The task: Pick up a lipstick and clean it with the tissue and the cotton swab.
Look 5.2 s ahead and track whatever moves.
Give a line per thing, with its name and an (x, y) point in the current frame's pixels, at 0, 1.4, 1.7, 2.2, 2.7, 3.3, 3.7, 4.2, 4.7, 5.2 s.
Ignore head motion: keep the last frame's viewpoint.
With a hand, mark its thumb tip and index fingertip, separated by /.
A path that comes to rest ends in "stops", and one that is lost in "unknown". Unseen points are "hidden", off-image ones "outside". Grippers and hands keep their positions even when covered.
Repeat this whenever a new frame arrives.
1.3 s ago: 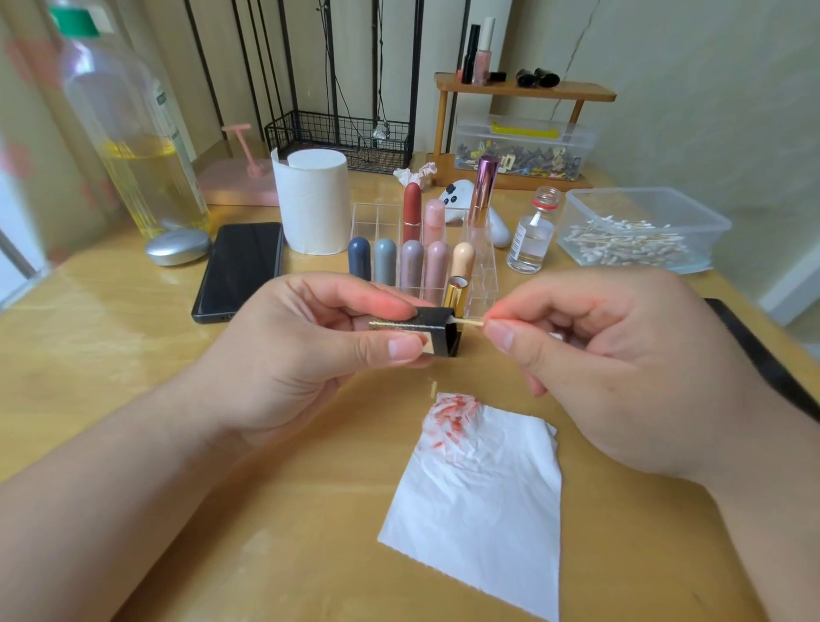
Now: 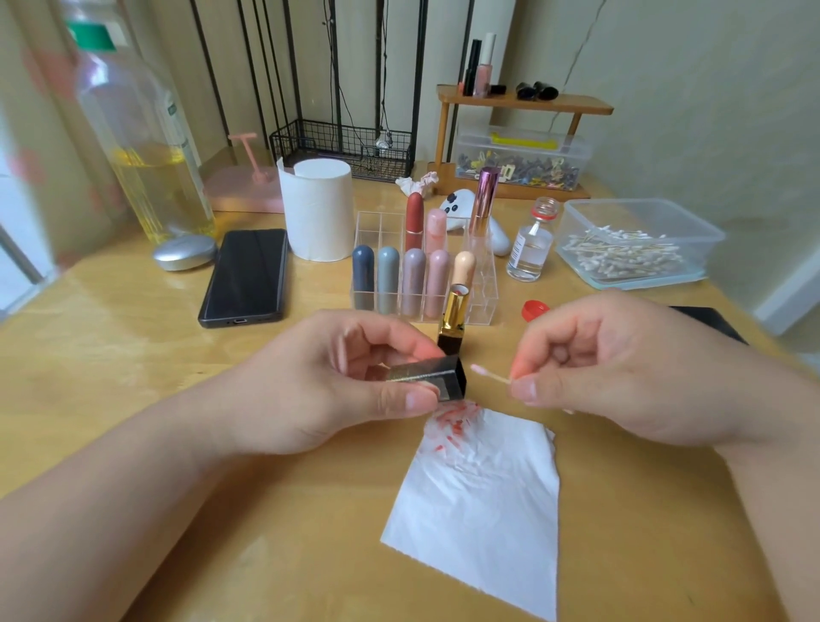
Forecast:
black square lipstick cap: (428, 378) (419, 336) (430, 367) (444, 384) (429, 339) (419, 331) (425, 359) (428, 318) (410, 346) (418, 324)
cotton swab: (510, 382) hidden (553, 318) stops
white tissue with red stains: (480, 503) (480, 503) (479, 502) (525, 429) (514, 335) (518, 315) (498, 369) (510, 368) (474, 386) (482, 370)
left hand: (425, 401)/(441, 371) (425, 359)/(425, 330) (437, 395)/(438, 368) (434, 421)/(435, 382) (430, 375)/(423, 338) (415, 319)/(414, 360) (425, 349)/(423, 383) (434, 338)/(428, 301) (416, 301)/(420, 394) (425, 314)/(422, 350)
right hand: (516, 395)/(514, 395) (488, 375)/(498, 367) (479, 432)/(480, 410) (529, 340)/(528, 330) (499, 307)/(468, 263) (500, 303)/(518, 302) (470, 370)/(464, 354) (484, 359)/(495, 313) (459, 371)/(472, 352) (459, 367)/(484, 353)

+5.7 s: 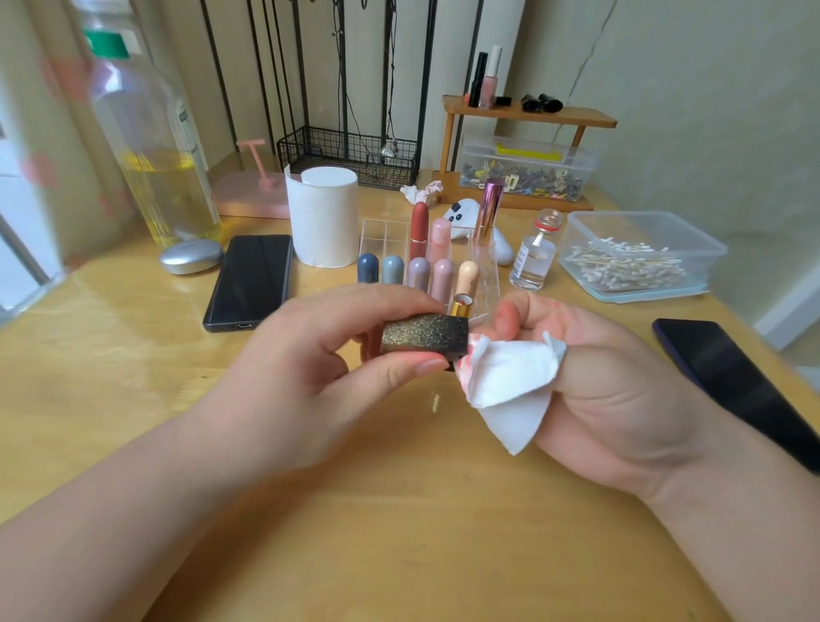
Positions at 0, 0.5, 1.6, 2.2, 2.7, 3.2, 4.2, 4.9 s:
black square lipstick cap: (425, 336) (414, 350) (404, 326) (412, 341) (365, 313) (375, 339) (379, 329) (379, 329)
red lipstick in gold and black tube: (460, 309) (460, 309) (460, 309) (460, 309) (460, 309) (460, 309) (432, 323) (444, 315)
white tissue with red stains: (510, 385) (488, 389) (525, 343) (511, 357) (551, 440) (546, 372) (495, 356) (520, 336)
left hand: (433, 358)/(439, 317) (429, 328)/(451, 359) (419, 364)/(398, 310) (434, 386)/(444, 335) (395, 332)/(377, 306) (406, 368)/(396, 304) (450, 352)/(429, 272) (470, 364)/(458, 366)
right hand: (496, 376)/(505, 338) (482, 373)/(484, 358) (506, 319)/(467, 267) (502, 337)/(463, 298) (528, 427)/(501, 410) (530, 349)/(515, 339) (493, 333)/(471, 314) (507, 304)/(545, 303)

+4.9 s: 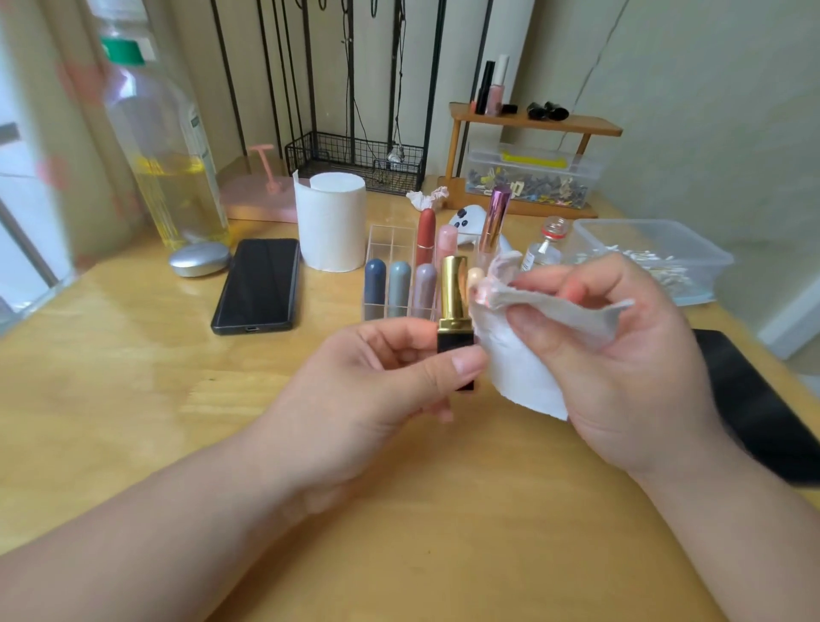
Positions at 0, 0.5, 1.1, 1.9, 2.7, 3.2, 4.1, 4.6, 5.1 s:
red lipstick in gold and black tube: (455, 323) (466, 330) (475, 347) (483, 362) (499, 370) (498, 370) (492, 342) (498, 350) (502, 350)
white tissue with red stains: (528, 344) (531, 373) (499, 411) (493, 416) (507, 412) (511, 387) (499, 389) (504, 384) (477, 329)
left hand: (479, 372)/(465, 373) (473, 372)/(480, 364) (478, 383)/(499, 377) (491, 405)/(472, 411) (489, 404)/(509, 408) (485, 386)/(505, 435) (484, 413)/(438, 386) (490, 403)/(484, 421) (480, 378)/(495, 421)
right hand: (515, 312)/(554, 312) (506, 313)/(513, 339) (491, 355)/(479, 346) (498, 374)/(468, 364) (531, 362)/(492, 352) (533, 366)/(492, 358) (524, 352)/(499, 351) (518, 355)/(507, 355) (525, 361)/(509, 356)

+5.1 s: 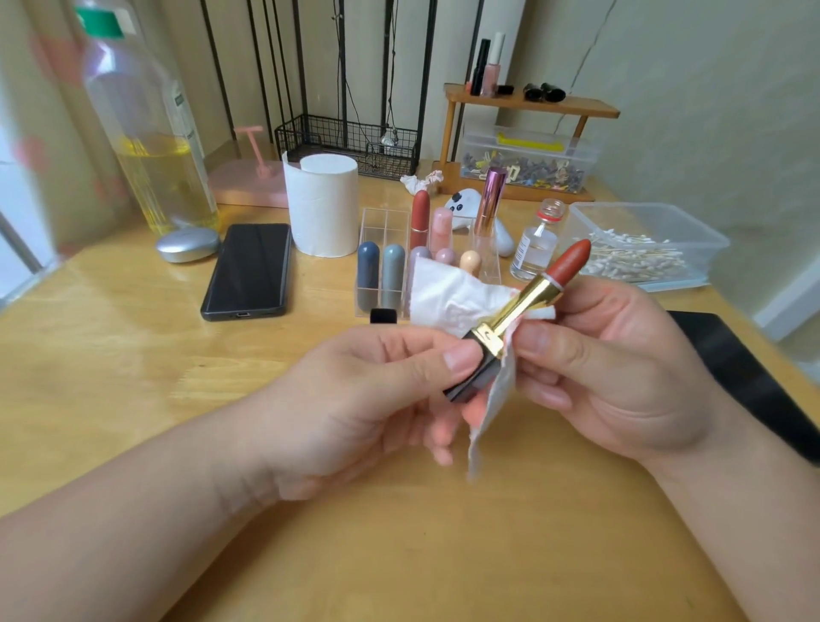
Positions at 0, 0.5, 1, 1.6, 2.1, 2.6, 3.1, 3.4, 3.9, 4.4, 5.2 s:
red lipstick in gold and black tube: (497, 330) (512, 334) (501, 345) (499, 353) (492, 343) (493, 334) (471, 298) (478, 307) (497, 331) (477, 313) (496, 327)
white tissue with red stains: (471, 308) (477, 315) (469, 317) (460, 317) (465, 303) (468, 296) (492, 323) (487, 349) (462, 309) (439, 284) (460, 298)
left hand: (475, 358)/(490, 403) (481, 365)/(516, 410) (468, 348)/(500, 400) (475, 358)/(516, 412) (485, 374)/(464, 384) (474, 377)/(467, 367) (450, 311)/(495, 340) (457, 320)/(504, 352) (478, 357)/(497, 387) (466, 358)/(486, 351) (467, 337)/(481, 342)
right hand: (521, 339)/(505, 336) (538, 332)/(519, 332) (517, 344)/(499, 336) (517, 345)/(496, 342) (514, 352)/(507, 330) (520, 331)/(502, 318) (512, 343)/(487, 337) (508, 332)/(489, 326) (511, 352)/(481, 331) (492, 356)/(474, 330) (486, 345)/(473, 331)

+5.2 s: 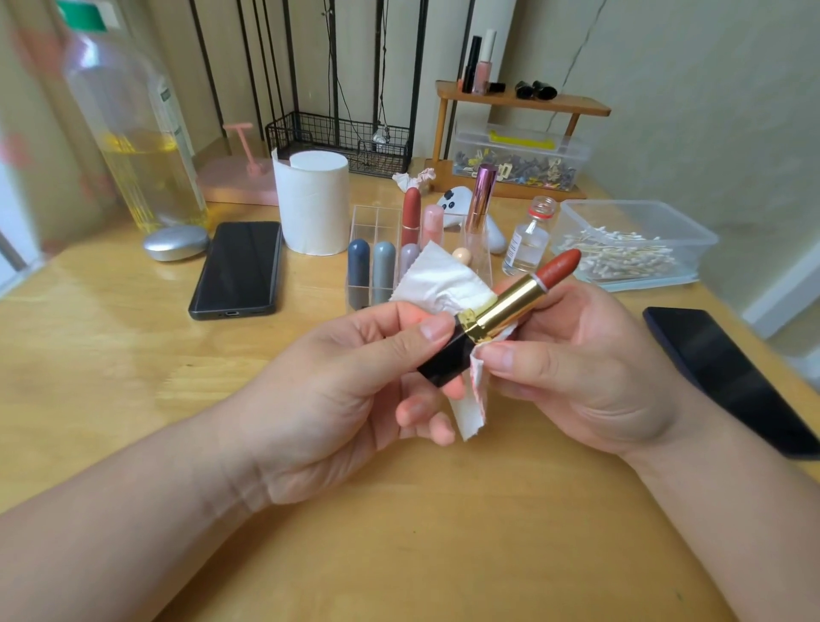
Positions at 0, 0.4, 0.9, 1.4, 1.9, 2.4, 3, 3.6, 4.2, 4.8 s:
red lipstick in gold and black tube: (484, 323) (496, 320) (483, 312) (486, 323) (481, 320) (476, 321) (470, 326) (471, 328) (457, 343) (397, 282)
white tissue with red stains: (448, 295) (466, 348) (477, 356) (490, 380) (477, 376) (473, 377) (463, 383) (470, 389) (455, 396) (549, 410)
left hand: (455, 333)/(470, 339) (451, 333)/(458, 391) (458, 330)/(487, 371) (462, 354)/(474, 388) (461, 372)/(477, 358) (462, 365)/(465, 357) (473, 372)/(481, 347) (469, 378)/(455, 338) (478, 381)/(475, 355) (421, 304)/(401, 296)
right hand: (474, 342)/(462, 328) (482, 338)/(468, 309) (490, 329)/(475, 313) (490, 323)/(467, 320) (491, 332)/(476, 326) (487, 335)/(475, 335) (480, 336)/(470, 334) (482, 343)/(475, 338) (457, 370)/(457, 351) (532, 345)/(529, 340)

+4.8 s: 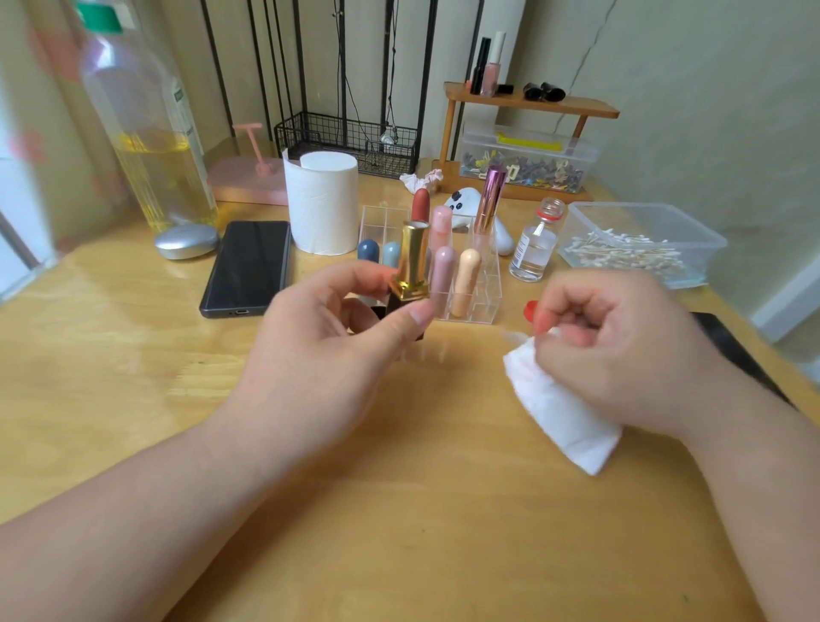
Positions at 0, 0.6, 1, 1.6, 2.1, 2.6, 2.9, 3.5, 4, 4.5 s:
black square lipstick cap: hidden hidden hidden (381, 328) (403, 309) (410, 289) (414, 290) (439, 303) (437, 305) (447, 316)
red lipstick in gold and black tube: (409, 282) (452, 342) (456, 343) (475, 322) (462, 333) (463, 335) (460, 347) (464, 349) (459, 352) (443, 371)
white tissue with red stains: (561, 410) (518, 439) stops
left hand: (432, 305)/(412, 296) (467, 367)/(444, 343) (468, 373)/(446, 345) (408, 355)/(388, 308) (422, 335)/(404, 304) (420, 301)/(404, 255) (414, 300)/(408, 248) (446, 358)/(442, 256) (442, 348)/(450, 260) (430, 347)/(460, 256)
right hand: (541, 346)/(538, 342) (478, 353)/(473, 335) (445, 366)/(447, 350) (462, 337)/(474, 338) (452, 359)/(466, 337) (454, 369)/(460, 338) (456, 390)/(459, 365) (458, 373)/(450, 339) (450, 373)/(449, 302) (438, 368)/(452, 256)

